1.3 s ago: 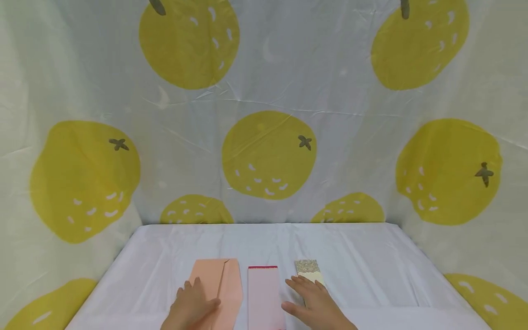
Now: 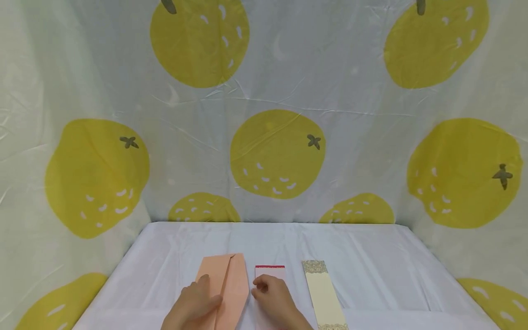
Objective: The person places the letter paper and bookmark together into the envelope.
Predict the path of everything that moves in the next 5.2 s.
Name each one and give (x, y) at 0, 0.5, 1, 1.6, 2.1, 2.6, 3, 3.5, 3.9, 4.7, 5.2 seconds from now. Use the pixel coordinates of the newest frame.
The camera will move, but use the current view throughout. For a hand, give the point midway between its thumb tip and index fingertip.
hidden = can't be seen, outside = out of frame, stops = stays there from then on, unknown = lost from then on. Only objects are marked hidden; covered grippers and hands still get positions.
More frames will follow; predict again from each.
left hand: (218, 289) (217, 288) (217, 285) (227, 281) stops
right hand: (257, 291) (249, 288) (248, 286) (250, 285) (252, 286) (251, 286) (250, 284) (253, 273) (272, 270) (293, 282) (293, 289)

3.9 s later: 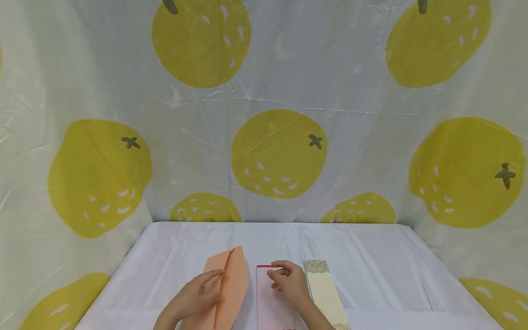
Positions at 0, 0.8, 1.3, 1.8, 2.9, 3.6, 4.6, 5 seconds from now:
pink letter paper with red edges: (271, 301) (271, 301) (271, 301) (274, 297) (274, 298) (279, 293) (269, 287) (255, 287)
right hand: (274, 270) (295, 282) (294, 289) (294, 295) (295, 297) (299, 291) (288, 282) (276, 281)

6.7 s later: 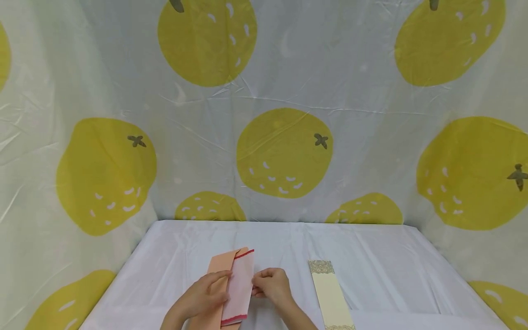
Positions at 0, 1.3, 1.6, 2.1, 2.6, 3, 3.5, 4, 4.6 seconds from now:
right hand: (257, 282) (248, 284) (247, 284) (244, 286) (240, 288) (236, 287) (236, 288) (244, 288) (257, 292)

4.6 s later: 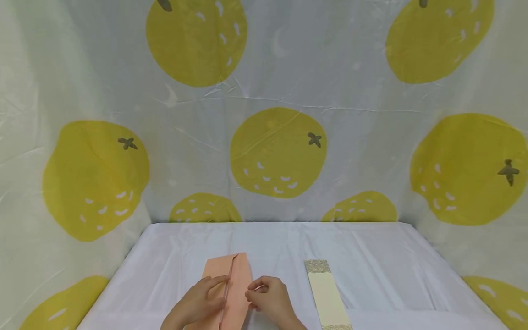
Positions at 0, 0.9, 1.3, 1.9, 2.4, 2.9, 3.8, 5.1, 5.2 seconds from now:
cream bookmark with patterned ends: (327, 294) (327, 294) (327, 294) (327, 294) (327, 294) (329, 298) (330, 295) (315, 294) (312, 293)
right hand: (252, 294) (291, 290) (310, 287) (336, 290) (344, 289) (341, 292) (343, 289) (328, 284) (326, 284)

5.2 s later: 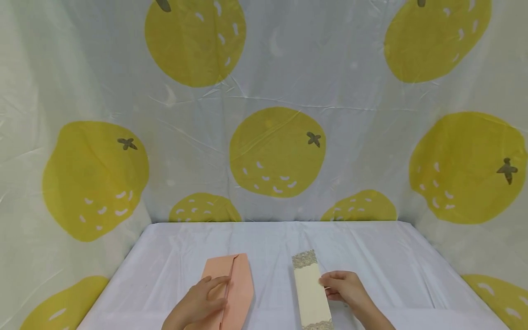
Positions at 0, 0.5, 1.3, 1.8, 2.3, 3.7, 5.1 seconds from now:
cream bookmark with patterned ends: (311, 291) (299, 290) (268, 286) (252, 289) (247, 291) (235, 291) (228, 293)
right hand: (325, 282) (313, 280) (282, 275) (267, 277) (262, 279) (247, 282) (235, 287)

